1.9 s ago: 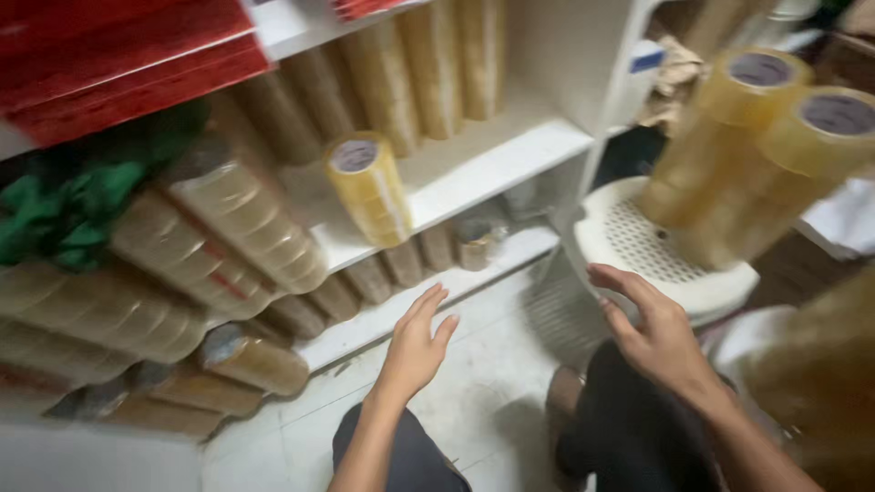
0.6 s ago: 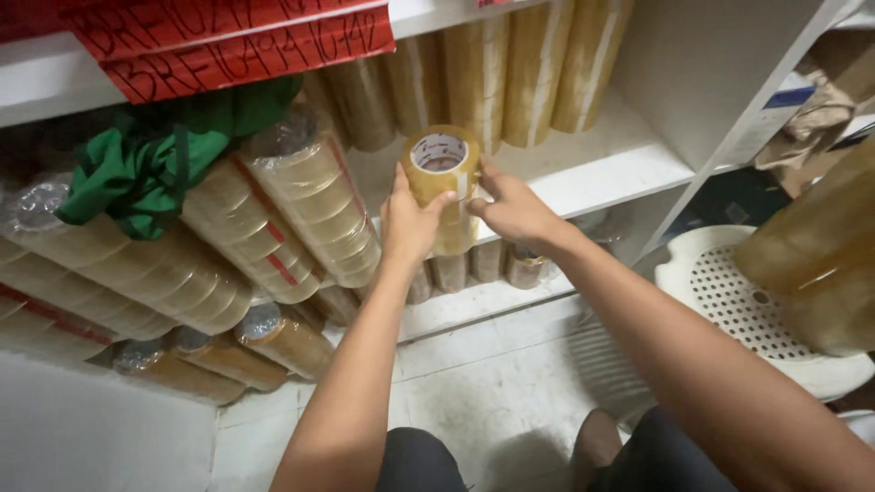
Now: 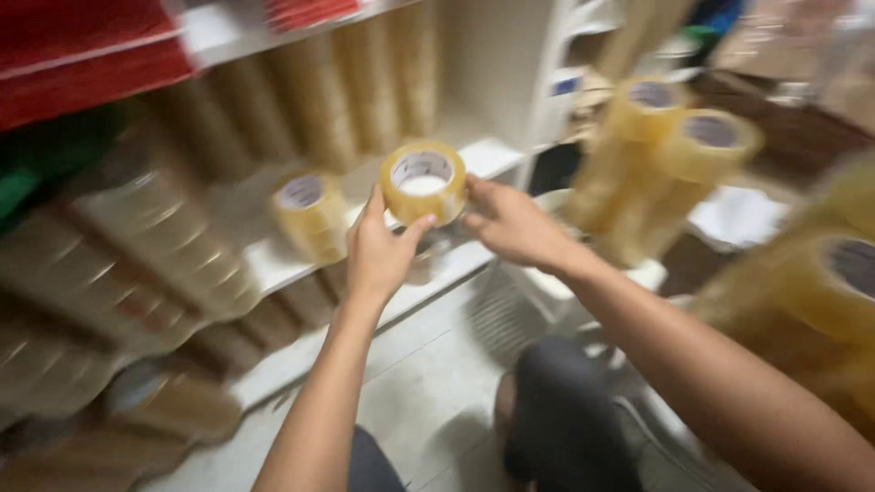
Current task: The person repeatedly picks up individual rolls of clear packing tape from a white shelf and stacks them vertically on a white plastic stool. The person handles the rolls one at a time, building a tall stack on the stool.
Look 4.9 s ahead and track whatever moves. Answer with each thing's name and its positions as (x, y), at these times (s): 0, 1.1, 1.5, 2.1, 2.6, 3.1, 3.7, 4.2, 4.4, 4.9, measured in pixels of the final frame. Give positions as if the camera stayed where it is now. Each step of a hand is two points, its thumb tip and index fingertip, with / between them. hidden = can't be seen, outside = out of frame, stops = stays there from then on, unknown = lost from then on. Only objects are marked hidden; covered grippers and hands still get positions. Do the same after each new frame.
clear yellowish tape roll: (424, 183) outside outside outside outside stops
clear yellowish tape roll: (306, 202) (306, 202) (306, 202) (306, 202) (306, 202) (306, 202) (306, 202) (299, 196) (297, 192) (364, 158)
left hand: (436, 216)/(378, 181) outside outside outside/(861, 207) (870, 308)/(838, 208) (675, 254)/(652, 195) (308, 229)/(298, 209) (314, 223)/(268, 202) (311, 220)/(267, 201) (374, 196)/(318, 160)
right hand: (449, 214)/(451, 174) outside outside outside outside outside (395, 240)/(386, 203) (307, 220)/(319, 180) (309, 216)/(316, 175) (392, 191)/(392, 138)

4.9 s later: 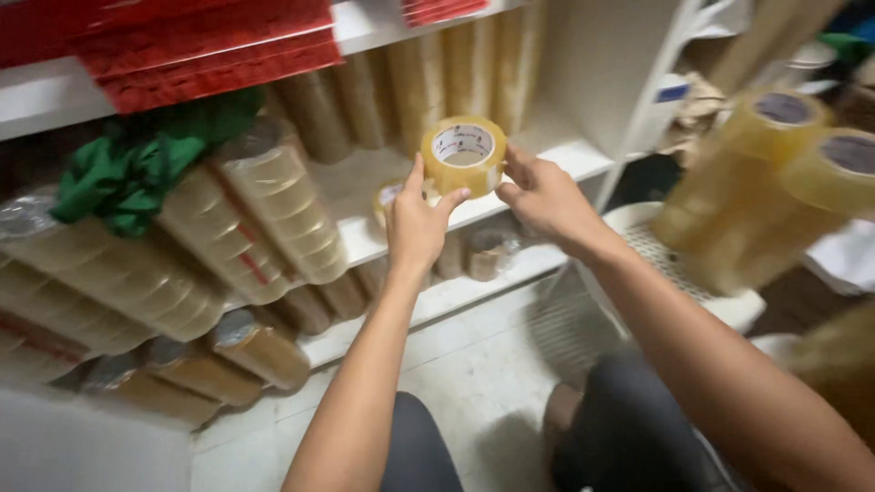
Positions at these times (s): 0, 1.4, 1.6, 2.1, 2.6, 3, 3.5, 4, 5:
clear yellowish tape roll: (463, 156) outside outside outside outside stops
clear yellowish tape roll: (388, 201) (388, 201) (388, 201) (388, 201) (388, 201) (388, 201) (397, 205) (405, 198) (858, 93)
left hand: (466, 192)/(417, 153) outside outside outside (703, 320)/(692, 298) (455, 242)/(449, 233) (417, 229)/(365, 207) (417, 218)/(379, 202) (850, 136)/(787, 77)
right hand: (490, 190)/(493, 138) outside outside outside (744, 411)/(716, 379) (508, 274)/(489, 249) (423, 235)/(424, 205) (438, 229)/(435, 196) (865, 174)/outside

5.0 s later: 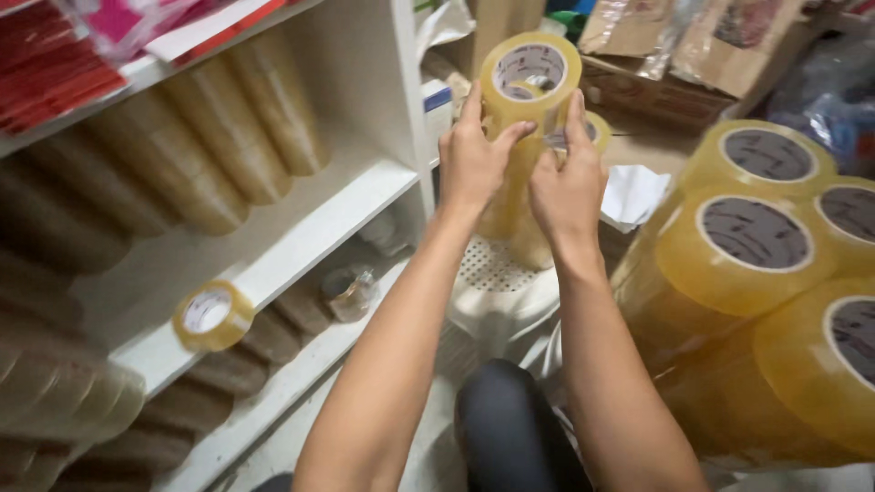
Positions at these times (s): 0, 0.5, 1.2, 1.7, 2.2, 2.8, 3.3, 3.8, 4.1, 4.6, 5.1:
clear yellowish tape roll: (529, 82) (581, 107) stops
clear yellowish tape roll: (213, 316) (213, 316) (213, 316) (213, 316) (213, 316) (191, 320) (178, 329) (218, 315) (287, 256) (419, 100) (484, 59)
left hand: (534, 124)/(475, 79) (583, 142)/(532, 96) (577, 138)/(527, 99) (452, 198)/(441, 177) (213, 327)/(187, 311) (211, 341)/(155, 332) (200, 344)/(143, 342) (240, 333)/(181, 326) (300, 275)/(247, 260) (421, 131)/(391, 103) (491, 86)/(466, 70)
right hand: (555, 156)/(578, 93) (596, 182)/(623, 120) (588, 175)/(614, 122) (486, 200)/(487, 154) (288, 305)/(281, 281) (207, 335)/(201, 301) (200, 340)/(194, 306) (252, 319)/(243, 291) (323, 257)/(311, 234) (480, 119)/(459, 81) (535, 49)/(527, 62)

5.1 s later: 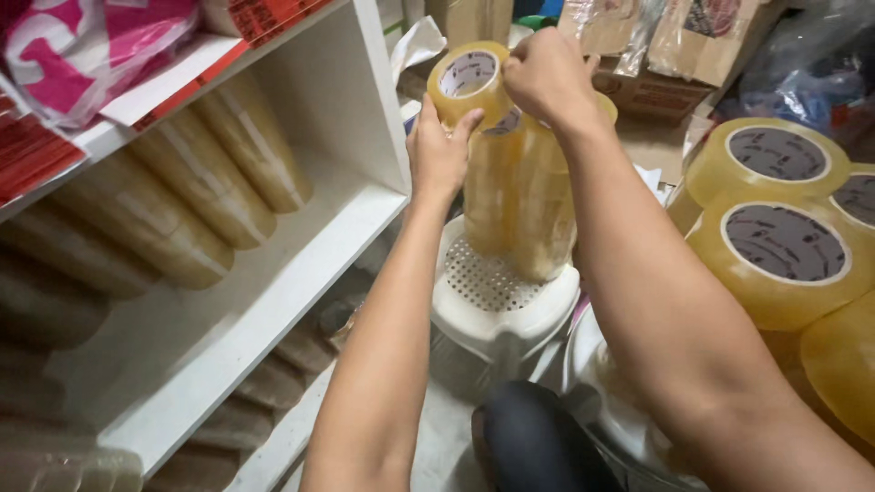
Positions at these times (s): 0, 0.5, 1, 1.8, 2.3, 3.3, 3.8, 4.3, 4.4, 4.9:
clear yellowish tape roll: (470, 85) (488, 92) (491, 97) (494, 108) stops
clear yellowish tape roll: hidden hidden hidden hidden (87, 173) (70, 199) (85, 261) (72, 290) (72, 290) (89, 264)
clear yellowish tape roll: hidden hidden hidden hidden (119, 199) (109, 235) (132, 305) (114, 328) stops
clear yellowish tape roll: hidden hidden hidden hidden (144, 225) (141, 259) (170, 323) (166, 343) stops
stack of three clear yellowish tape rolls: hidden hidden hidden hidden (177, 263) (177, 302) (206, 360) (214, 367) stops
left hand: (478, 109)/(448, 94) (492, 115)/(461, 91) (495, 118)/(452, 88) (296, 287)/(282, 275) (215, 307)/(195, 305) (198, 328)/(167, 315) (224, 384)/(176, 373) (137, 362)/(59, 369) (106, 342)/(21, 348) (127, 302)/(4, 299)
right hand: (520, 67)/(512, 81) (520, 84)/(527, 90) (531, 83)/(535, 85) (382, 151)/(378, 97) (242, 294)/(245, 271) (211, 324)/(208, 285) (247, 374)/(237, 330) (185, 334)/(189, 275) (139, 324)/(154, 255) (158, 292)/(151, 232)

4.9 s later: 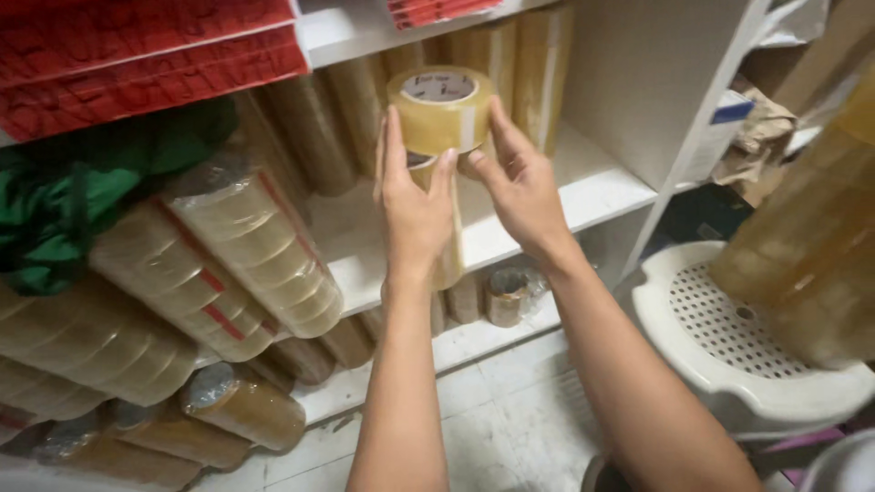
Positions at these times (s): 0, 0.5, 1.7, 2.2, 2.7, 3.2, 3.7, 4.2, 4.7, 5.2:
clear yellowish tape roll: (440, 108) (685, 174) (692, 271) (688, 280) stops
clear yellowish tape roll: (432, 172) (432, 172) (432, 172) (432, 172) (410, 165) (410, 163) (415, 159) (497, 152) (669, 192) (714, 246)
left hand: (453, 151)/(390, 104) (696, 213)/(652, 143) (663, 283)/(656, 241) (515, 184)/(519, 171) (420, 205)/(358, 174) (417, 201)/(367, 176) (422, 198)/(370, 176) (506, 195)/(445, 162) (672, 227)/(617, 187) (710, 277)/(666, 242)
right hand: (473, 156)/(491, 102) (693, 228)/(737, 176) (732, 302)/(734, 284) (569, 224)/(561, 188) (443, 194)/(462, 152) (442, 193)/(458, 153) (447, 186)/(460, 148) (525, 182)/(528, 138) (683, 223)/(705, 184) (742, 284)/(741, 253)

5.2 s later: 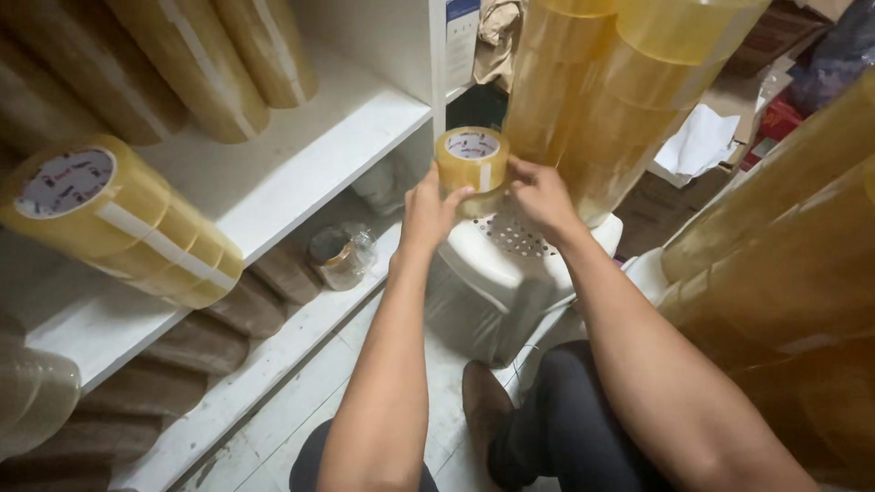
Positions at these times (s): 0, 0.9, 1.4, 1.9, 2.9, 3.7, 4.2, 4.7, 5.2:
clear yellowish tape roll: (74, 193) (74, 193) (74, 193) (74, 193) (61, 200) (239, 147) (376, 132) (480, 135) (493, 139)
left hand: (476, 188)/(435, 163) (477, 196)/(441, 163) (475, 202)/(439, 160) (298, 159)/(273, 126) (118, 262)/(23, 241) (255, 208)/(193, 188) (375, 180)/(333, 154) (469, 182)/(442, 159) (478, 180)/(456, 152)
right hand: (507, 184)/(500, 154) (514, 191)/(500, 164) (519, 181)/(511, 169) (427, 149)/(422, 129) (126, 230)/(144, 162) (290, 186)/(302, 118) (411, 170)/(425, 116) (501, 176)/(525, 127) (510, 191)/(529, 137)

